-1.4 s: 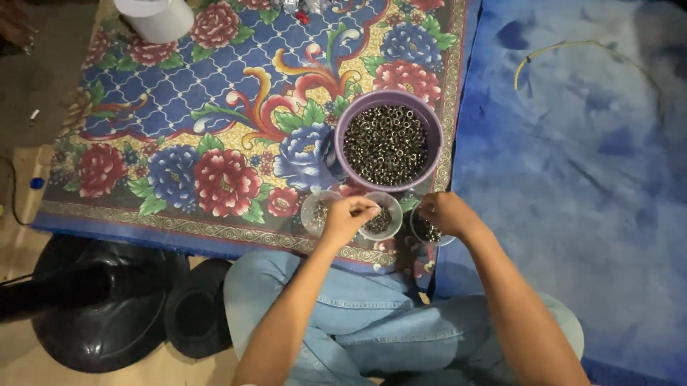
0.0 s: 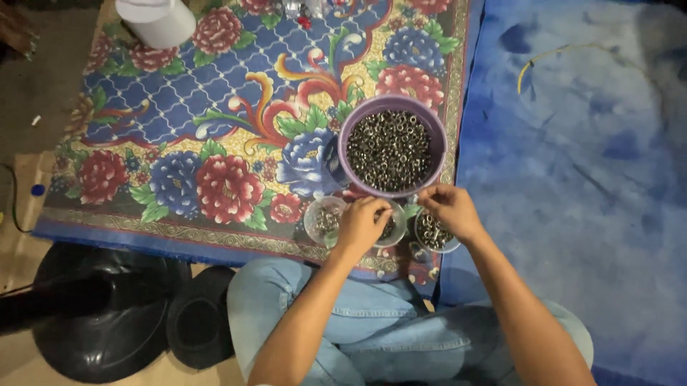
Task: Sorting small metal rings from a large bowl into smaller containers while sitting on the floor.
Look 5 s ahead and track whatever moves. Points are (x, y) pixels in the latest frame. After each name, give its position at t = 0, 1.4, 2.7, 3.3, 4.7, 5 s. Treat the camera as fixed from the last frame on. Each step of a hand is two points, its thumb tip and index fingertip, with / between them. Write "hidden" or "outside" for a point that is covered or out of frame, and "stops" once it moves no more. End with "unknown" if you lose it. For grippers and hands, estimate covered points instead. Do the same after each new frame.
left hand: (391, 214)/(390, 212) (377, 176)/(375, 167) (374, 143)/(375, 144) (375, 159)/(374, 158) (394, 230)/(397, 228) (398, 230)/(401, 224)
right hand: (421, 202)/(418, 198) (435, 219)/(438, 214) (428, 220)/(429, 215) (427, 222)/(430, 217) (402, 227)/(399, 221) (405, 226)/(401, 219)

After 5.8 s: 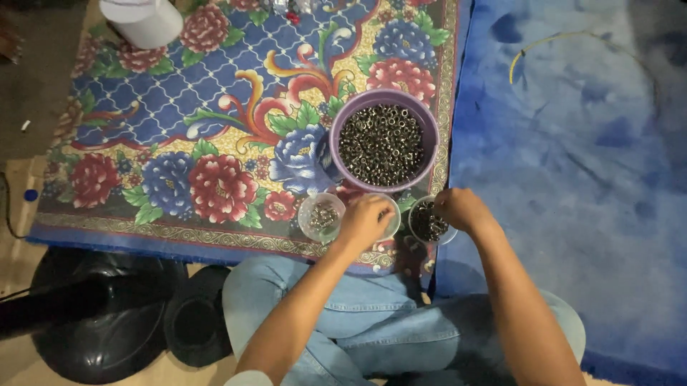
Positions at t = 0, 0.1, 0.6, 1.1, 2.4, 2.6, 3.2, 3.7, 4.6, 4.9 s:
left hand: (392, 216)/(392, 215) (387, 195)/(389, 195) (373, 169)/(373, 165) (371, 173)/(370, 174) (388, 209)/(388, 199) (393, 211)/(396, 202) (392, 203)/(394, 201) (385, 218)/(384, 215) (379, 219)/(379, 207) (378, 219)/(378, 206)
right hand: (437, 209)/(433, 210) (437, 209)/(432, 210) (432, 212)/(429, 207) (428, 215)/(425, 211) (395, 206)/(392, 196) (398, 206)/(397, 201) (441, 207)/(439, 204) (425, 200)/(425, 200) (393, 160)/(396, 154) (390, 156)/(392, 157)

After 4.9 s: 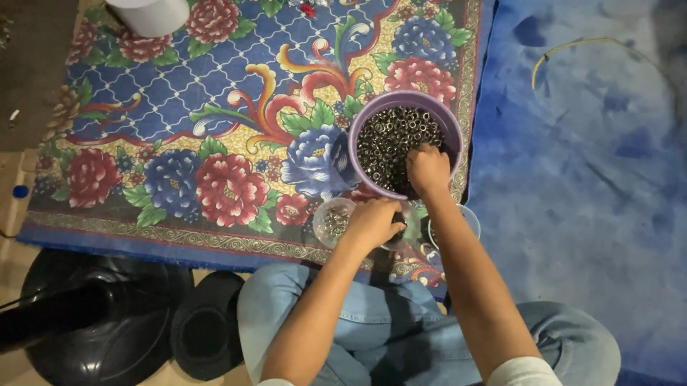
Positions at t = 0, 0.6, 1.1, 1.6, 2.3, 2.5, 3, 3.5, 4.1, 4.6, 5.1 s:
small metal ring: hidden (419, 170) (450, 211) hidden hidden hidden hidden hidden hidden hidden hidden
left hand: (402, 227)/(400, 213) (398, 212)/(396, 201) (402, 221)/(399, 210) (402, 223)/(399, 212) (393, 225)/(390, 211) (398, 223)/(393, 211) stops
right hand: (409, 159)/(411, 160) (423, 170)/(418, 166) (451, 217)/(450, 209) (455, 223)/(451, 224) (380, 182)/(376, 175) (390, 179)/(392, 174) (457, 229)/(456, 220) (435, 187)/(437, 180) (403, 157)/(400, 141) (411, 165)/(408, 161) (422, 185)/(425, 178)

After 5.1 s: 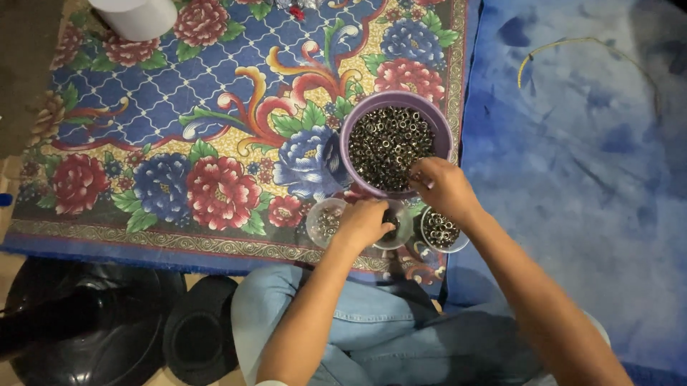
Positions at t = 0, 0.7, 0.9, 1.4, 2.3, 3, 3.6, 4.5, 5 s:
small metal ring: hidden hidden hidden hidden (395, 170) (388, 194) (396, 202) hidden hidden
left hand: (391, 227)/(387, 209) (390, 229)/(386, 212) (389, 226)/(386, 210) (390, 226)/(386, 209) (388, 209)/(385, 196) (394, 203)/(397, 192) (398, 211)/(401, 201) (408, 221)/(411, 203) (400, 212)/(401, 203)
right hand: (413, 183)/(415, 176) (419, 188)/(428, 185) (402, 170)/(405, 164) (402, 156)/(407, 154) (398, 169)/(397, 169) (423, 202)/(426, 200) (466, 217)/(467, 206) (440, 207)/(436, 204) (458, 208)/(458, 209)

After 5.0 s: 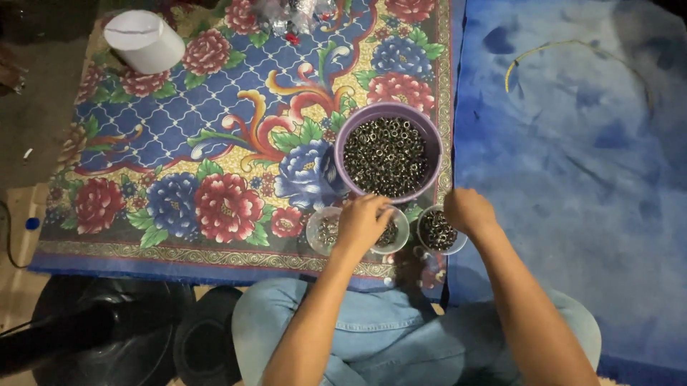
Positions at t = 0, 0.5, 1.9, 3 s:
left hand: (392, 216)/(392, 208) (389, 212)/(390, 204) (382, 213)/(382, 209) (384, 177)/(386, 173)
right hand: (450, 210)/(452, 212) (402, 172)/(401, 169) (448, 220)/(447, 212) (439, 206)/(434, 194)

